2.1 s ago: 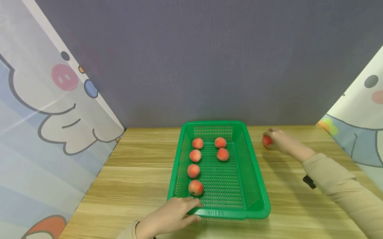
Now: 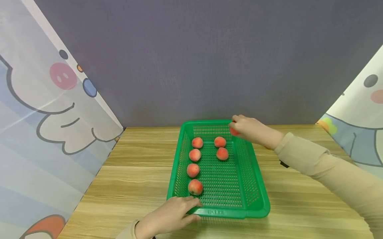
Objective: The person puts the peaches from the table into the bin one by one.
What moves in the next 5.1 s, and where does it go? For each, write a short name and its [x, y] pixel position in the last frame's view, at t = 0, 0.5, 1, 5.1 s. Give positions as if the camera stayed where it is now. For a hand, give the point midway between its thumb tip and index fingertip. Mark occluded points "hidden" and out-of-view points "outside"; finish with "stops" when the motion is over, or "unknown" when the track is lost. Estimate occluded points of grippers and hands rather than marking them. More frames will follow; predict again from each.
red-orange peach: [235, 130] [222, 138] [215, 147] hidden
right hand: [235, 133] [223, 142] [218, 150] [212, 176]

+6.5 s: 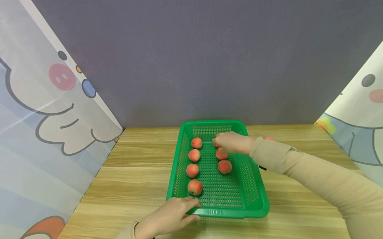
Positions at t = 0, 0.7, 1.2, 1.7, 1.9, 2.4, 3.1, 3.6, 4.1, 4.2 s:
right hand: [219, 153] [237, 131] [247, 127] [255, 130] [257, 131] [263, 136] [266, 139] [267, 141] stops

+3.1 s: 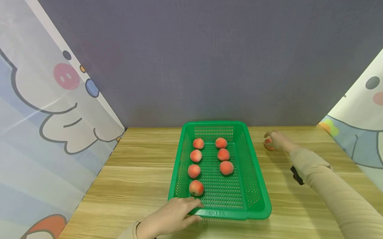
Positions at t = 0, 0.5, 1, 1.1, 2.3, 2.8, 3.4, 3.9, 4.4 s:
red-orange peach: [270, 143] [270, 143] [269, 143] [269, 143] [268, 142] [268, 142] [267, 138] [267, 135] [262, 130]
right hand: [268, 140] [270, 142] [270, 144] [270, 144] [269, 146] [268, 144] [268, 141] [268, 137] [263, 133]

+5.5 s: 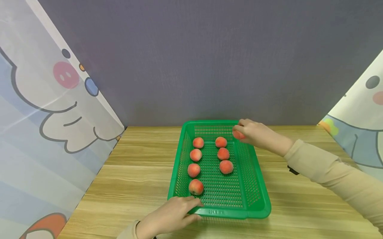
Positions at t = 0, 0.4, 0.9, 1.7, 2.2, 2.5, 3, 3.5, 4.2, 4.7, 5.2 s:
red-orange peach: [239, 133] [231, 140] [222, 152] [219, 173] [219, 180] [220, 182] [222, 187] hidden hidden hidden [231, 186]
right hand: [240, 138] [230, 144] [222, 157] [220, 179] [217, 184] [217, 188] [219, 192] [218, 192] [221, 193] [221, 193] [220, 190]

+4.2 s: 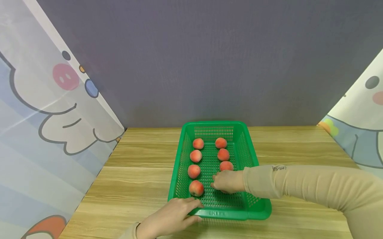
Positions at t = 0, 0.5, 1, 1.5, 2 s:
right hand: [222, 194] [222, 194] [220, 191] [220, 186] [223, 181]

